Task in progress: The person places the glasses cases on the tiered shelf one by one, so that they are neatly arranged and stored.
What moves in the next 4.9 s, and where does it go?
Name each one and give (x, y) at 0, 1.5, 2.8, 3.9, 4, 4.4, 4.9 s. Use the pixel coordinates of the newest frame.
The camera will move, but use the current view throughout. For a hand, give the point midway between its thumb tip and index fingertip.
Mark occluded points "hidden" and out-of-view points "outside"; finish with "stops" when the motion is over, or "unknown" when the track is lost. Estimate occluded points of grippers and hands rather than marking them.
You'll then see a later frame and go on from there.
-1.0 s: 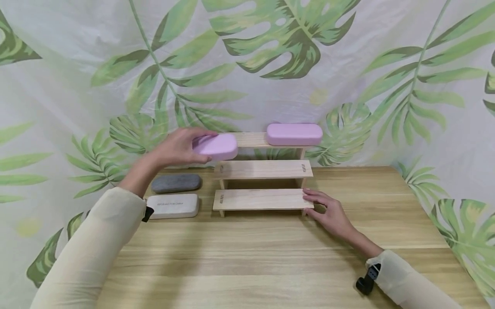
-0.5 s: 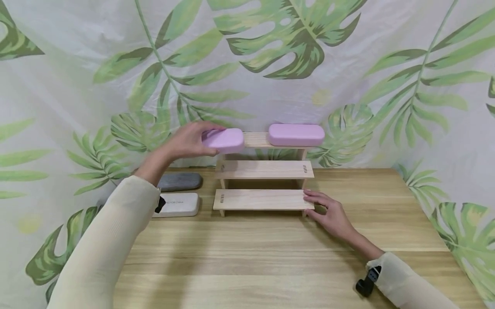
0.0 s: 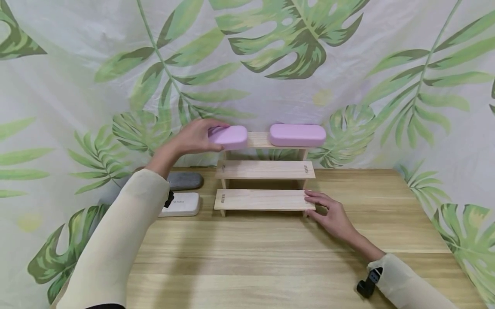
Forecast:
pink glasses case: (222, 137) (233, 136) (238, 135) stops
left hand: (218, 137) (230, 136) (235, 134) (229, 131) (227, 131) (220, 132) (209, 140)

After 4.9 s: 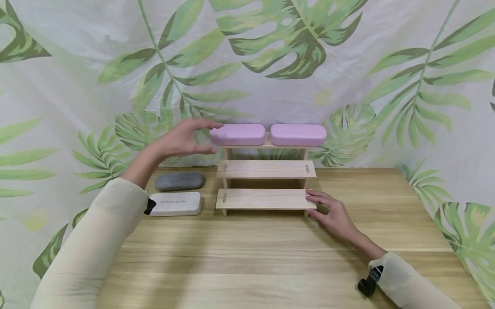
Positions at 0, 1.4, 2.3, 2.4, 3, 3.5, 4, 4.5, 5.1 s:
left hand: (211, 140) (189, 172) (174, 193) (174, 193) (167, 202) (168, 204) (170, 203) stops

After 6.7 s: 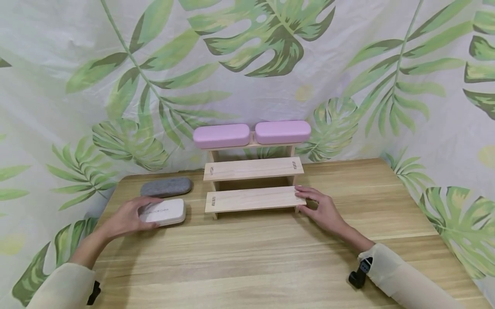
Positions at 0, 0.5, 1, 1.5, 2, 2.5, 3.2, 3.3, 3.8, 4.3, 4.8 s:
white glasses case: (159, 212) (157, 210) (157, 208) (160, 206) (165, 204) (173, 200) (184, 194) (187, 192) (199, 186) (212, 178) (225, 173)
left hand: (154, 212) (152, 211) (152, 209) (156, 208) (160, 206) (167, 203) (179, 194) (182, 193) (193, 188) (206, 181) (219, 175)

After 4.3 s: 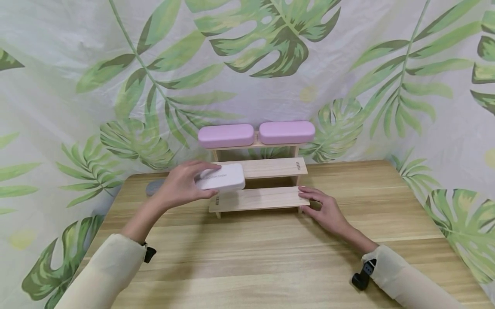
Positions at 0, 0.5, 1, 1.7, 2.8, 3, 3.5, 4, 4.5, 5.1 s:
white glasses case: (217, 178) (229, 173) (239, 171) (251, 169) (269, 167) (272, 167) (281, 165) (286, 165) stops
left hand: (210, 180) (223, 175) (233, 172) (244, 170) (262, 167) (266, 167) (273, 166) (279, 166) stops

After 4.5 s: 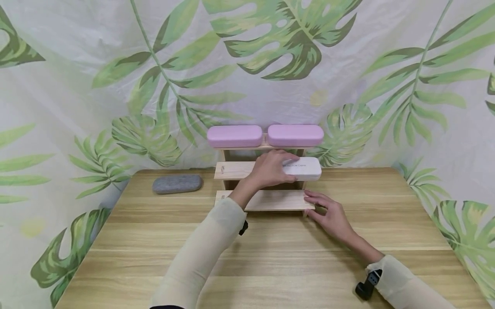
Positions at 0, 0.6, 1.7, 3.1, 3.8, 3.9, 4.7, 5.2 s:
left hand: (287, 169) (288, 169) (291, 167) (280, 167) (249, 169) (243, 170) (203, 176) (183, 181)

